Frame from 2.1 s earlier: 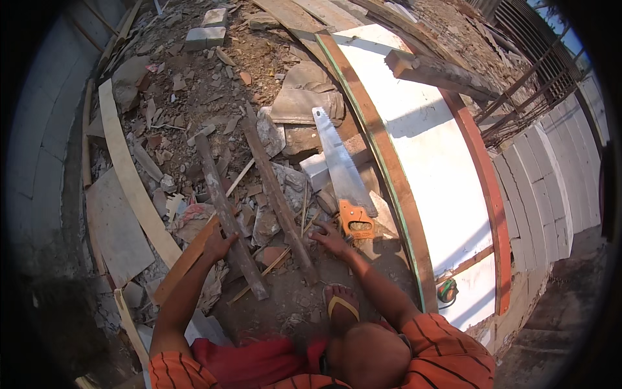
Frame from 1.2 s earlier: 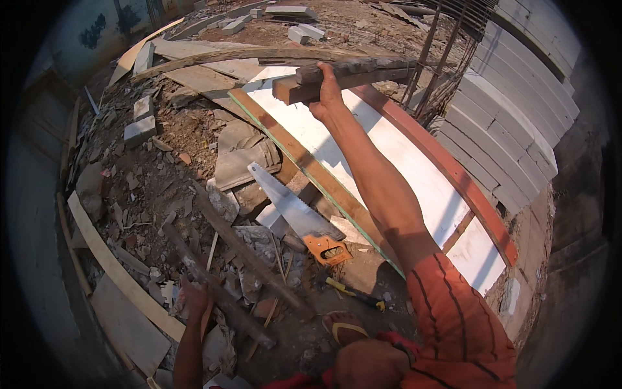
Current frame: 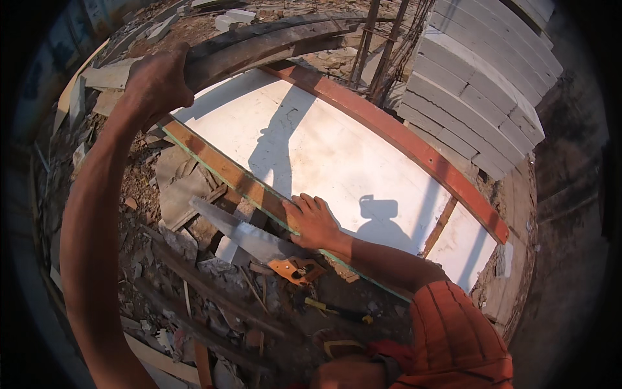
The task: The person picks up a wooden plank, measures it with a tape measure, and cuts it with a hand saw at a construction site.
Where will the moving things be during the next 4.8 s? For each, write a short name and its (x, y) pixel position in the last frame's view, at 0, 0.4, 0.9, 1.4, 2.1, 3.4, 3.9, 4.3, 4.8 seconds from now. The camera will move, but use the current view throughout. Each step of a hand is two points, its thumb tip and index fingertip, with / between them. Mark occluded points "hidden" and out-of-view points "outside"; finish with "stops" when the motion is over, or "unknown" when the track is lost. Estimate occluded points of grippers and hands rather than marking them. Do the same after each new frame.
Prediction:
long dark weathered plank: (287, 35) outside (198, 155) (225, 192) (215, 202) (219, 206) (221, 205) (224, 202) (230, 197)
light brown timber beam with green side: (114, 96) (136, 60) (147, 167) (157, 188) (144, 196) (135, 203) (131, 206) (127, 207) (134, 199)
claw hammer with yellow and black handle: (335, 310) (335, 310) (335, 310) (335, 310) (314, 305) (251, 219) (285, 220) (296, 199) (305, 200)
left hand: (180, 96)/(185, 53) (86, 37)/outside (92, 335)/(65, 296) (171, 320)/(151, 301) (158, 324)/(135, 300) (178, 318)/(153, 303) (177, 320)/(156, 305) (176, 321)/(155, 302) (180, 319)/(158, 301)
right hand: (294, 237)/(288, 203) (294, 237)/(288, 205) (336, 249)/(334, 226) (445, 285)/(449, 276) (335, 318)/(336, 303) (225, 244)/(251, 220) (290, 244)/(288, 222) (320, 226)/(319, 195) (323, 227)/(328, 225)

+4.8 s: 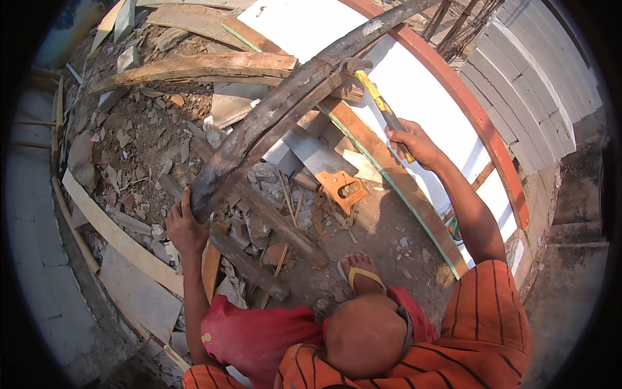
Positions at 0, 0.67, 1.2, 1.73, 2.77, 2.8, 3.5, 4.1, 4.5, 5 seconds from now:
long dark weathered plank: (296, 95) (305, 91) (308, 84) (300, 90) (272, 93) (272, 91) (262, 89) (220, 83) (230, 79) (225, 92)
light brown timber beam with green side: (204, 67) (171, 67) (171, 67) (171, 67) (171, 67) (171, 67) (185, 62) (141, 83) (145, 77) (147, 80)
claw hammer with yellow and black handle: (379, 103) (368, 126) (369, 140) (376, 149) (377, 162) (378, 155) (579, 127) hidden (370, 105) (334, 83)
left hand: (202, 217)/(187, 187) (205, 219)/(189, 190) (204, 211)/(182, 175) (278, 188)/(280, 178) (149, 223)/(153, 197) (142, 221)/(147, 193) (120, 223)/(122, 191) (76, 233)/(78, 184) (83, 231)/(85, 191) (91, 242)/(95, 194)
right hand: (388, 133)/(389, 136) (355, 159)/(364, 136) (351, 179)/(351, 154) (359, 178)/(356, 176) (366, 181)/(364, 184) (366, 181)/(365, 185) (512, 46)/(478, 15) unknown

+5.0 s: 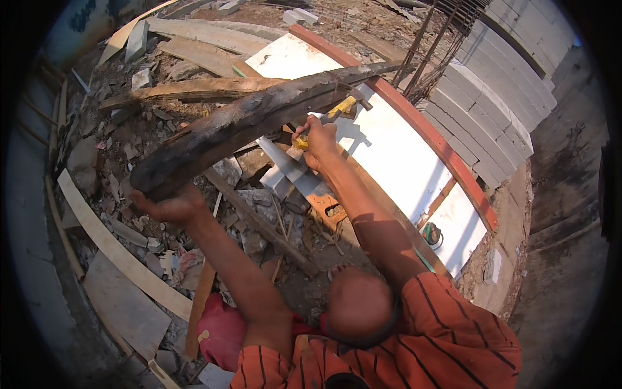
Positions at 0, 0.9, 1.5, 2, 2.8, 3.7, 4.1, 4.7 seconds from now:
long dark weathered plank: (272, 107) (289, 103) (290, 98) (265, 76) (251, 72) (259, 66) (259, 71) (244, 70)
light brown timber beam with green side: (204, 89) (232, 84) (242, 80) (203, 74) (285, 81) (280, 80) (293, 84) (292, 81)
claw hammer with yellow and black handle: (332, 115) (384, 93) (387, 90) (360, 85) hidden (431, 111) (412, 103) (454, 83)
left hand: (128, 199)/(142, 161) (130, 178)/(142, 154) (128, 173)/(136, 148) (112, 122)/(121, 104) (84, 124)/(93, 106) (82, 123)/(92, 105) (71, 142)/(81, 121) (72, 137)/(85, 113)
right hand: (309, 116)/(309, 123) (410, 110)/(415, 107) (408, 100)/(411, 97) (353, 96)/(356, 103) (566, 108)/(559, 93) (421, 95)/(409, 100) (375, 110)/(370, 122) (205, 311)/(211, 306)

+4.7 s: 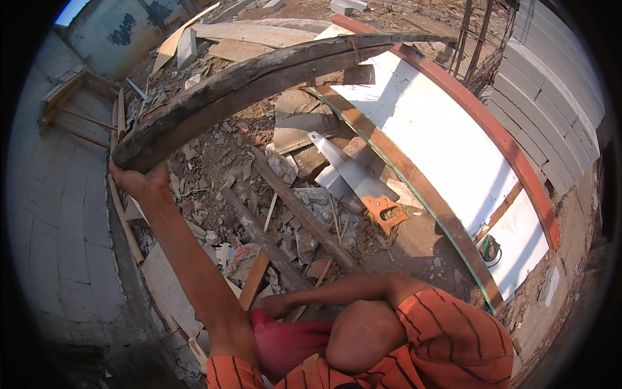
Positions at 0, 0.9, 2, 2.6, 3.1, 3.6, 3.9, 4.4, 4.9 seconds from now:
long dark weathered plank: (282, 70) (284, 52) (293, 41) (305, 71) (325, 141) (352, 156) (363, 138) (345, 126) (341, 149)
light brown timber beam with green side: (335, 78) (330, 64) (259, 96) stops
claw hammer with yellow and black handle: (501, 81) hidden (392, 92) (452, 186) (452, 188) stops
thin rusty tie wire: (354, 49) (354, 49) (354, 49) (354, 49) (354, 49) (354, 49) (345, 124) (400, 116) hidden
left hand: (115, 153)/(126, 131) (99, 140)/(117, 114) (95, 122)/(106, 105) (131, 174)/(143, 148) (233, 256)/(216, 216) (271, 272)/(268, 248) (239, 262)/(243, 251) (199, 261)/(207, 254) (187, 286)/(196, 279)

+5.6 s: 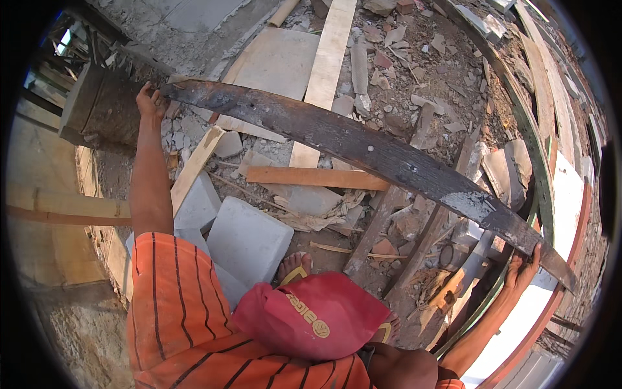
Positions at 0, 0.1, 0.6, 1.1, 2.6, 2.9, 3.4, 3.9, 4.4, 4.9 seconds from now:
long dark weathered plank: (374, 153) (364, 157) (418, 190) (433, 181) (383, 184) stops
green and orange tape measure: (423, 388) (423, 388) (423, 388) (423, 388) (423, 388) (423, 388) outside (458, 357) (373, 287) (366, 275)
left hand: (148, 83)/(148, 84) (129, 94)/(130, 92) (390, 166)/(400, 132) (391, 186)/(407, 172) (413, 156)/(411, 137) (388, 123)/(398, 133) (357, 104)/(389, 119) (419, 259)/(428, 244) (396, 286)/(398, 281) (382, 283)/(385, 270)
right hand: (539, 243)/(534, 237) (511, 222)/(505, 217) (407, 233)/(411, 221) (427, 287)/(427, 279) (435, 314)/(431, 314) (442, 376)/(447, 378) (421, 385)/outside (456, 358)/(464, 354) (379, 286)/(392, 272) (416, 291)/(417, 289)

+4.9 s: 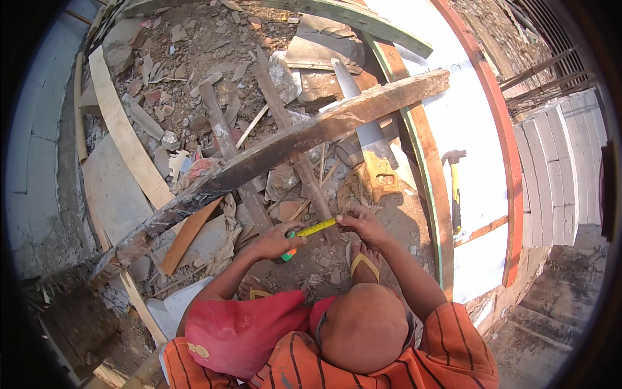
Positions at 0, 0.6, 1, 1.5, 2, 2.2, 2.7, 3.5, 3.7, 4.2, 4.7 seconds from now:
green and orange tape measure: (286, 251) (275, 186) (253, 186) (177, 231) (172, 224) (172, 221) (169, 219) (168, 213) (168, 217) (169, 211) (159, 219)
left hand: (306, 242)/(303, 227) (287, 165)/(279, 166) (263, 170)/(259, 177) (191, 209)/(190, 218) (185, 201)/(181, 209) (185, 199)/(178, 207) (186, 201)/(181, 208) (186, 198)/(182, 206) (179, 205)/(176, 213) stops
right hand: (339, 219)/(340, 215) (451, 80)/(449, 79) (445, 72)/(441, 72) (452, 74)/(449, 74) (455, 76)/(452, 76) (455, 75)/(451, 75) (457, 75)/(452, 76) (457, 77)/(451, 80) (451, 73)/(447, 77) (453, 80)/(447, 82) (443, 99)/(446, 95)

